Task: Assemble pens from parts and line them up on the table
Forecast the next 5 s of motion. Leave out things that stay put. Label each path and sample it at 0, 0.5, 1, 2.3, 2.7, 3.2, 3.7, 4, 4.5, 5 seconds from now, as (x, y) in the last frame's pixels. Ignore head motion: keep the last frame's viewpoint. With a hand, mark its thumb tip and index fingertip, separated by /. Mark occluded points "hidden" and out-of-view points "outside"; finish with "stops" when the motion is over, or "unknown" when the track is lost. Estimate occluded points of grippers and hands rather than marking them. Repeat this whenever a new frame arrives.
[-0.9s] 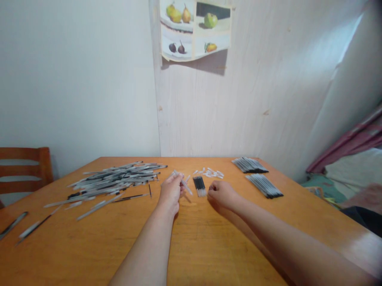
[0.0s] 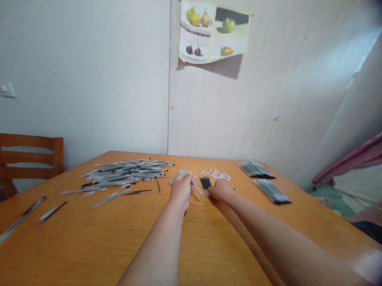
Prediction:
translucent grey pen barrel: (195, 184) (195, 185) (196, 186) (196, 187) (197, 189) (206, 197) (211, 207) stops
thin black ink refill: hidden hidden hidden (211, 184) (224, 173) (237, 177) (239, 178) (237, 180) (231, 185) (218, 195)
left hand: (195, 172)/(195, 179) (194, 172)/(195, 179) (195, 174)/(195, 180) (196, 175)/(195, 182) (200, 177)/(199, 183) (212, 185)/(215, 188) (221, 195)/(223, 201) (221, 197)/(224, 202) (222, 196)/(225, 202) (221, 194)/(224, 199)

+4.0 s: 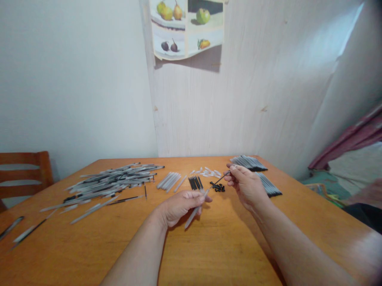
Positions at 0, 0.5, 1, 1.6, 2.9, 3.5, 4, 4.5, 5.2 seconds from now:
thin black ink refill: (222, 179) (217, 184) (202, 196) (199, 201) hidden hidden hidden hidden hidden
small black pen end cap: hidden hidden hidden hidden hidden (222, 189) (216, 186) (210, 186) (209, 187)
right hand: (230, 166)/(228, 167) (224, 170)/(226, 168) (210, 181)/(211, 187) (210, 183)/(206, 193) (227, 193)/(226, 193) (225, 194)/(225, 196) (216, 184)/(216, 187) (212, 184)/(212, 187) (210, 185)/(210, 190)

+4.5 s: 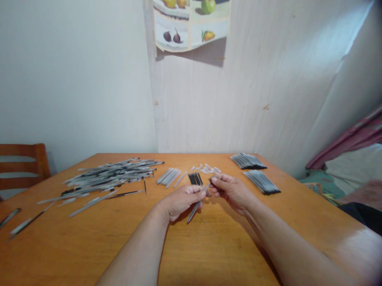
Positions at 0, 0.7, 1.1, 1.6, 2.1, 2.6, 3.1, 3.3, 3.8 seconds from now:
small black pen end cap: (211, 182) (209, 183) (210, 183) (210, 183) (211, 183) (217, 176) (223, 186) (221, 189) (220, 190)
right hand: (212, 180)/(213, 183) (211, 181)/(210, 186) (212, 180)/(211, 186) (211, 180)/(213, 189) (211, 180)/(215, 187) (218, 173)/(220, 179) (225, 189)/(226, 192) (223, 191)/(222, 193) (228, 187)/(225, 186)

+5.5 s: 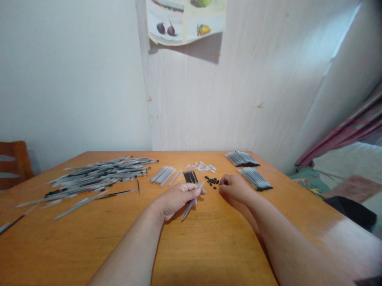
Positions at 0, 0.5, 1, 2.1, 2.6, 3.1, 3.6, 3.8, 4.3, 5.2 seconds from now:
small black pen end cap: (220, 184) (209, 179) (208, 182) (206, 184) (206, 185) (207, 184) (209, 181) (209, 181) (206, 185) (207, 184)
left hand: (202, 190)/(205, 194) (204, 193)/(207, 197) (204, 193)/(206, 198) (204, 194)/(205, 200) (205, 195)/(205, 201) (205, 194)/(206, 199) (205, 194)/(206, 198) (204, 193)/(206, 197) (203, 191)/(201, 204) (198, 187)/(199, 194)
right hand: (223, 188)/(222, 189) (210, 181)/(212, 180) (209, 184)/(209, 182) (207, 184)/(210, 187) (205, 182)/(211, 189) (207, 181)/(211, 187) (209, 177)/(212, 185) (209, 179)/(211, 183) (207, 186)/(205, 186) (207, 187)/(208, 188)

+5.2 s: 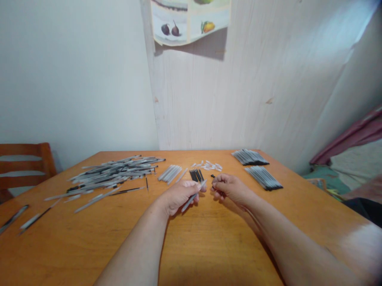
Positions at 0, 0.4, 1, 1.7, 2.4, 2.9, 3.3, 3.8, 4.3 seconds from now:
translucent grey pen barrel: (194, 196) (194, 198) (190, 197) (190, 187) (186, 187) (158, 191) (135, 191) (75, 202) outside
thin black ink refill: hidden hidden hidden hidden hidden (200, 189) (196, 184) (192, 185) (192, 182)
left hand: (203, 185)/(205, 192) (206, 190)/(203, 198) (201, 197)/(198, 200) (198, 185)/(200, 187) (194, 188)/(197, 188) (167, 189)/(169, 188) (142, 192)/(146, 189) (97, 202)/(95, 198) (1, 226)/(2, 222)
right hand: (213, 186)/(214, 186) (210, 185)/(212, 188) (210, 195)/(205, 194) (206, 192)/(209, 196) (208, 194)/(210, 197) (219, 194)/(218, 198) (213, 189)/(212, 193) (206, 191)/(206, 194) (206, 191)/(206, 190)

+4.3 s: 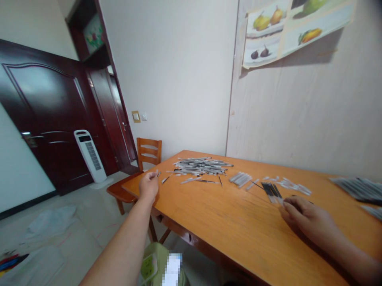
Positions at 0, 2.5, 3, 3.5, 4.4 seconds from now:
thin black ink refill: (267, 191) (210, 196) (213, 194) (215, 192) (218, 189)
right hand: (285, 206)/(284, 206) (219, 197)/(220, 204) (221, 194)/(223, 201) unknown

